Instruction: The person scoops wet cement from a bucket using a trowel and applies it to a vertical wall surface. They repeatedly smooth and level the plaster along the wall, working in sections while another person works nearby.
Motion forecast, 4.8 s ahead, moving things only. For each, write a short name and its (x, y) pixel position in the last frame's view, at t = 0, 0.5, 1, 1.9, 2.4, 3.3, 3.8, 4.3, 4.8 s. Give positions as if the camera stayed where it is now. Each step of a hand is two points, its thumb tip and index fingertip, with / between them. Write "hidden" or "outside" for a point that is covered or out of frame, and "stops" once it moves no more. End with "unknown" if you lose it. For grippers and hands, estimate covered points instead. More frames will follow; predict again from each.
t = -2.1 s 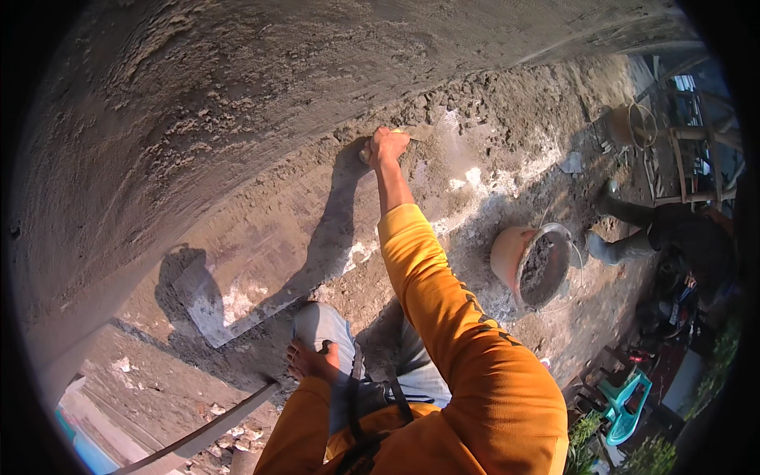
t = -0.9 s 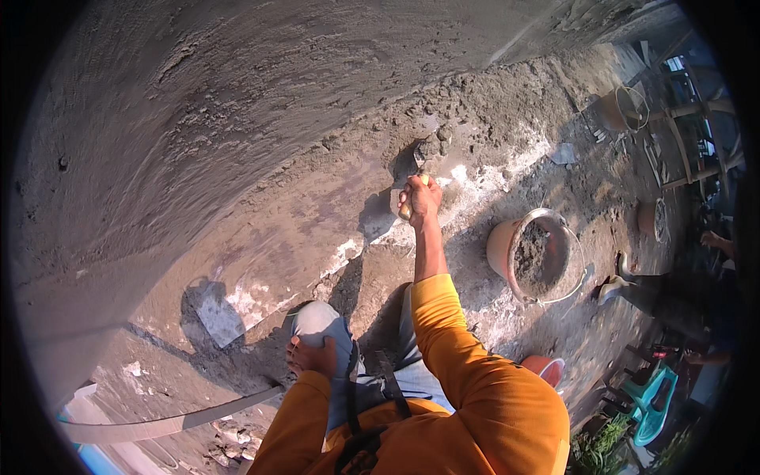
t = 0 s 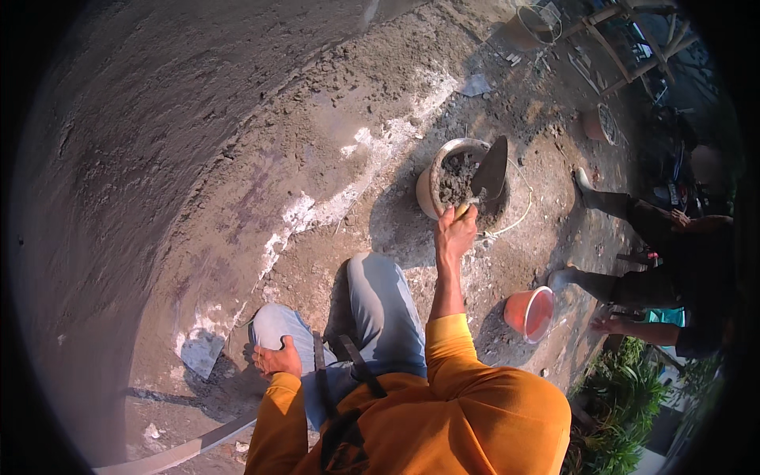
pointed steel trowel with yellow handle: (483, 182) (319, 115) (298, 123) (489, 186) (478, 91) (448, 66) (400, 73) (428, 49) (384, 73)
right hand: (453, 207)/(464, 210) (309, 130)/(319, 132) (281, 134)/(282, 138) (460, 210)/(470, 213) (416, 109)/(423, 111) (439, 78)/(442, 81) (412, 87)/(412, 86) (433, 65)/(433, 67) (412, 94)/(412, 90)

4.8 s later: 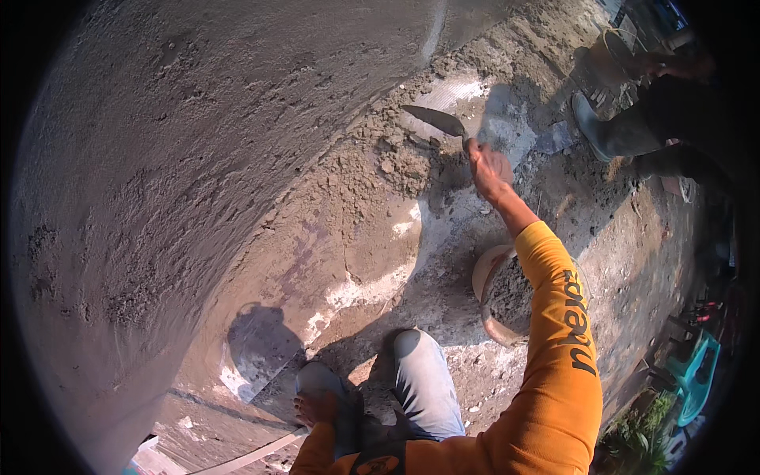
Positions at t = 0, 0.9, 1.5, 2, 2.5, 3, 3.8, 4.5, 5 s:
pointed steel trowel with yellow handle: (444, 123) (444, 154) (436, 189) (430, 209) (387, 173) (457, 217) (459, 241) (335, 184) (390, 215)
right hand: (477, 154)/(476, 148) (458, 195)/(462, 189) (418, 226)/(430, 221) (397, 229)/(403, 235) (380, 189)/(386, 187) (439, 256)/(446, 254) (440, 284)/(451, 278) (334, 183)/(335, 187) (373, 236)/(379, 239)

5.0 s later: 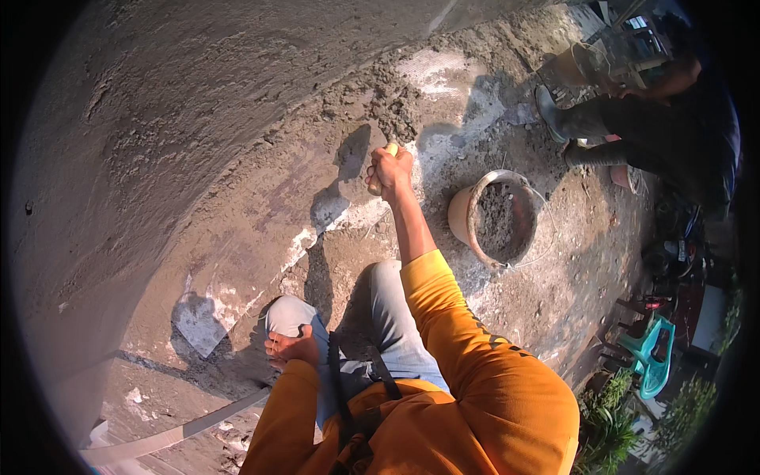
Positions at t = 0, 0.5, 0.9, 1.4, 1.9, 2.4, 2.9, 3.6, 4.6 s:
pointed steel trowel with yellow handle: (393, 133) (513, 235) (443, 122) (384, 113) (392, 147) (352, 113) (373, 129) (488, 178) (434, 201)
flat mortar-covered board: (259, 236) (259, 236) (259, 236) (259, 236) (259, 236) (259, 236) (259, 236) (259, 236) (244, 244)
left hand: (302, 330)/(268, 335) (305, 329)/(267, 334) (305, 331)/(267, 336) (302, 335)/(268, 339) (302, 335)/(271, 339) (305, 334)/(268, 338) (305, 332)/(269, 338) (307, 331)/(271, 337) (225, 308)/(226, 304)
right hand: (375, 151)/(380, 153) (500, 258)/(508, 256) (442, 159)/(449, 157) (401, 147)/(402, 140) (365, 166)/(369, 170) (332, 123)/(336, 123) (360, 140)/(363, 143) (463, 197)/(464, 202) (419, 236)/(431, 240)

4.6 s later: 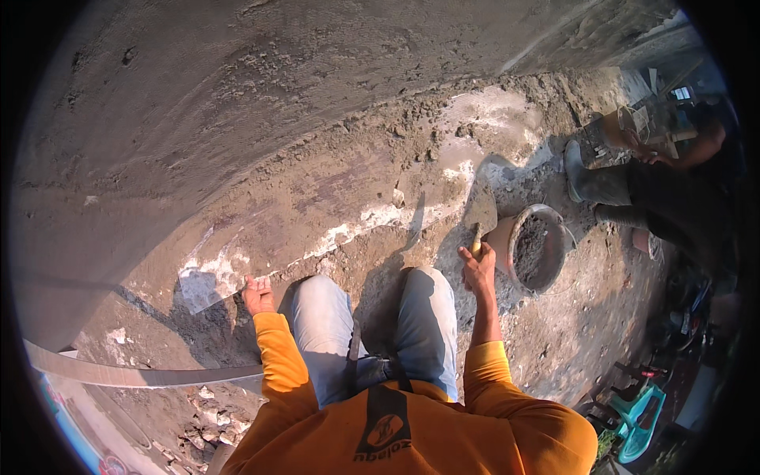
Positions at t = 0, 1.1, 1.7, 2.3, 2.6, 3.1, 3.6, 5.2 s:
pointed steel trowel with yellow handle: (481, 218) (495, 162) (434, 148) (410, 113) (448, 127) (557, 248) (572, 252) (456, 269)
left hand: (247, 277)/(247, 274) (319, 285)/(292, 288) (320, 286)/(294, 290) (319, 285)/(294, 289) (314, 284)/(289, 284) (321, 276)/(297, 280) (301, 297)/(287, 290) (311, 335)/(288, 327)
right hand: (461, 247)/(471, 254) (460, 163)/(463, 170) (407, 152)/(408, 156) (401, 117)/(403, 119) (429, 138)/(432, 140) (531, 256)/(535, 261) (575, 275)/(573, 276) (455, 291)/(457, 295)

